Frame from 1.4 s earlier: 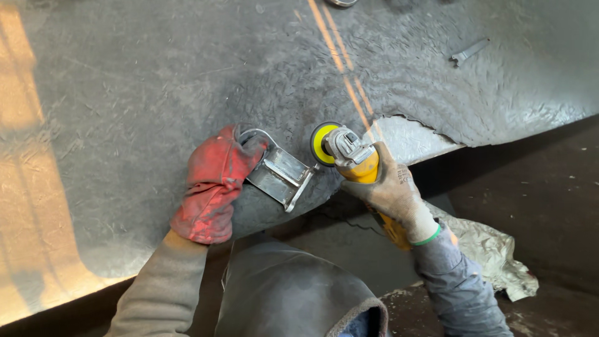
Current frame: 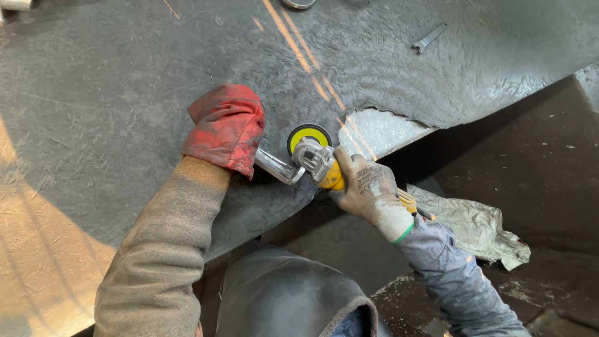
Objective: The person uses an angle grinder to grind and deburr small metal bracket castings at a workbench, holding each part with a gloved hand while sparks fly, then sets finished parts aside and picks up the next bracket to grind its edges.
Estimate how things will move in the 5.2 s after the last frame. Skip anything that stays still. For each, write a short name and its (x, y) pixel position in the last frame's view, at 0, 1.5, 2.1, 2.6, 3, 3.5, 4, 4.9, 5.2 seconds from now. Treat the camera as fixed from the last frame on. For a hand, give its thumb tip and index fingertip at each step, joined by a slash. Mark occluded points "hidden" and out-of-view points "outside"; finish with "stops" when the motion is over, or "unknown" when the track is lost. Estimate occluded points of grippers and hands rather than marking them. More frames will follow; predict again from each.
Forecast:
yellow angle grinder: (339, 176) (407, 246) (388, 232) (409, 222) (402, 230) (391, 249) (374, 258) (414, 268) (406, 243)
bent steel bracket with large hole: (270, 162) (332, 172) (323, 169) (324, 169) (324, 169) (326, 170) (324, 170) (275, 153) (281, 190)
left hand: (270, 111)/(252, 104) (337, 130)/(316, 128) (339, 122)/(318, 118) (342, 123)/(321, 118) (342, 122)/(320, 118) (342, 124)/(320, 118) (340, 123)/(317, 116) (254, 168)/(235, 153) (253, 216)/(251, 178)
right hand: (330, 190)/(339, 151) (413, 235)/(403, 217) (385, 225)/(384, 205) (393, 226)/(401, 202) (386, 236)/(393, 212) (375, 257)/(380, 229) (356, 265)/(368, 237) (401, 267)/(411, 248) (388, 255)/(392, 224)

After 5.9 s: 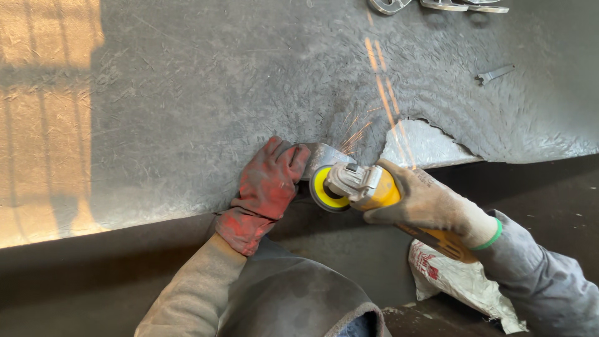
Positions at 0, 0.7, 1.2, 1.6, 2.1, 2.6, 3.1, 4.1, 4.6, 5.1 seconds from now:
yellow angle grinder: (386, 195) (419, 229) (390, 250) (391, 204) (405, 184) (409, 227) (396, 236) (396, 212) (397, 208) (393, 221)
bent steel bracket with large hole: (318, 161) (324, 164) (323, 158) (312, 160) (317, 154) (356, 148) (350, 132) (349, 140) stops
left hand: (292, 170)/(303, 149) (286, 178)/(300, 149) (276, 182)/(288, 155) (293, 169)/(304, 148) (292, 171)/(300, 152) (319, 163)/(326, 137) (345, 122)/(338, 109) (347, 107)/(337, 102) stops
right hand: (363, 220)/(363, 184) (402, 248)/(393, 210) (370, 262)/(381, 227) (371, 223)/(389, 179) (387, 208)/(389, 163) (389, 242)/(393, 206) (385, 235)/(391, 210) (375, 217)/(396, 191) (377, 215)/(396, 191) (376, 234)/(380, 203)

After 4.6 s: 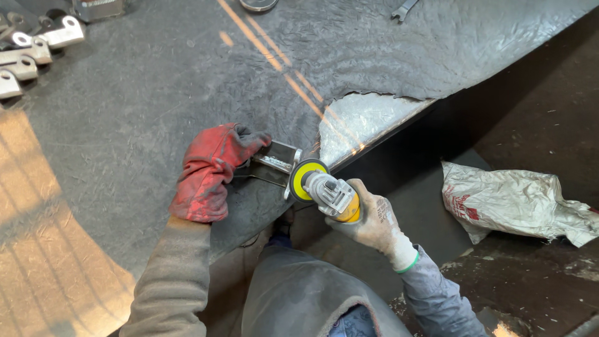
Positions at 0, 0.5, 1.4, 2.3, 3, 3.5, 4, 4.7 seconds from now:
yellow angle grinder: (344, 204) (343, 220) (358, 223) (336, 208) (423, 269) (399, 248) (359, 213) (367, 226)
bent steel bracket with large hole: (271, 163) (272, 164) (269, 157) (269, 147) (326, 164) (319, 181) stops
left hand: (249, 131)/(241, 127) (249, 132)/(241, 128) (251, 131)/(241, 125) (248, 106)/(238, 101) (317, 164)/(330, 148) (310, 196)/(325, 182) (302, 186)/(319, 168) (305, 183)/(319, 165)
right hand: (327, 221)/(338, 187) (328, 242)/(327, 207) (335, 232)/(346, 204) (318, 222)/(329, 191) (428, 256)/(430, 241) (397, 244)/(403, 217) (351, 219)/(357, 192) (355, 224)/(356, 203)

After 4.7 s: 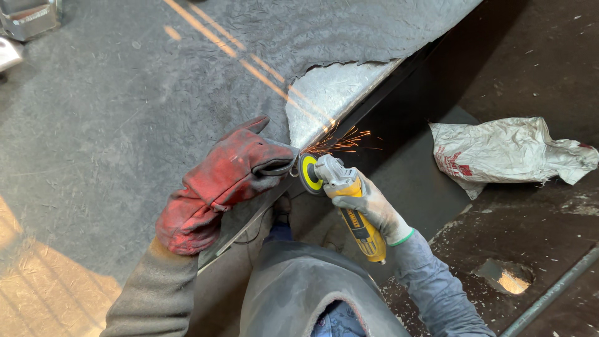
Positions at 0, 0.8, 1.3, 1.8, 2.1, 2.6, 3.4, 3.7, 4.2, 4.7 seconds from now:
yellow angle grinder: (348, 201) (353, 205) (340, 215) (362, 205) (356, 171) (335, 156) (337, 155) (344, 153) (335, 150) (349, 206)
bent steel bracket with large hole: (283, 163) (285, 158) (293, 156) (281, 147) hidden hidden (294, 169) (281, 144) (276, 146) (275, 162)
left hand: (271, 168)/(282, 148) (288, 165)/(294, 146) (296, 157)/(292, 152) (283, 127)/(275, 101) (314, 134)/(307, 113) (319, 131)/(311, 109) (305, 128)/(294, 106) (288, 100)/(275, 79) (275, 123)/(266, 99) (271, 138)/(253, 120)
right hand: (335, 202)/(335, 180) (343, 201)/(338, 180) (327, 219)/(331, 193) (341, 209)/(353, 187) (335, 179)/(359, 154) (322, 165)/(350, 131) (322, 167)/(344, 144) (325, 165)/(347, 138) (315, 159)/(338, 134) (330, 216)/(337, 188)

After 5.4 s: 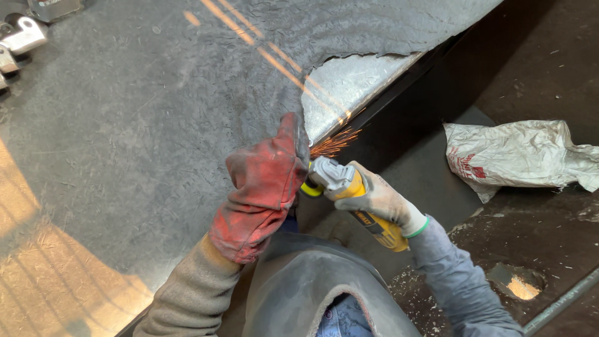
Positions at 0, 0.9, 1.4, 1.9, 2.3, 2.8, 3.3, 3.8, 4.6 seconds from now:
yellow angle grinder: (354, 195) (347, 221) (379, 214) (352, 194) (356, 208) (344, 218) (349, 208) (353, 195) (339, 180)
bent steel bracket with large hole: (301, 150) (286, 154) (283, 149) (295, 145) (297, 142) (292, 145) (289, 143) (289, 144) (285, 139)
left hand: (305, 148)/(294, 124) (275, 135)/(259, 113) (301, 160)/(265, 122) (317, 162)/(306, 121) (323, 147)/(300, 116) (312, 126)/(280, 115) (309, 120)/(276, 116) (307, 116)/(275, 114) (311, 126)/(280, 116)
right hand: (337, 208)/(332, 179) (340, 241)/(336, 217) (369, 213)/(368, 187) (335, 204)/(326, 178) (343, 219)/(336, 189) (332, 227)/(331, 199) (332, 216)/(334, 189) (334, 203)/(347, 180) (323, 193)/(341, 168)

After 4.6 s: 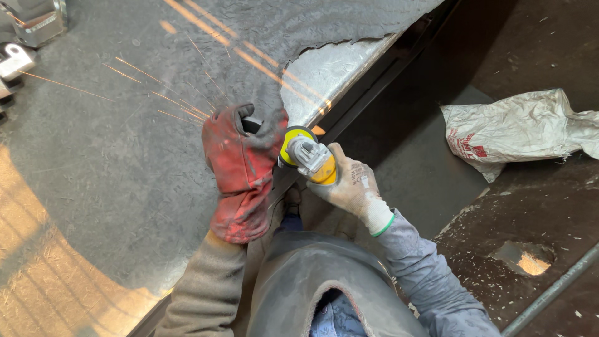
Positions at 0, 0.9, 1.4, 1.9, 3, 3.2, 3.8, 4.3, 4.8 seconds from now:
yellow angle grinder: (323, 168) (416, 199) (376, 198) (337, 186) (353, 198) (349, 202) (346, 204) (335, 161) (331, 190)
bent steel bracket with large hole: (258, 131) (260, 137) (270, 165) (268, 170) (264, 166) (264, 166) (257, 164) (266, 164) (268, 161)
left hand: (282, 116)/(250, 109) (260, 164)/(239, 131) (273, 137)/(286, 121) (269, 148)/(283, 125) (236, 172)/(231, 170) (234, 180)/(228, 176) (223, 195)/(217, 188) (266, 129)/(262, 121) (262, 139)/(255, 129)
right hand: (308, 183)/(324, 156) (416, 185)/(415, 171) (363, 197)/(371, 172) (319, 198)/(320, 171) (341, 222)/(331, 189) (332, 229)/(328, 191) (329, 218)/(333, 184) (316, 175)/(318, 146) (314, 205)/(317, 175)

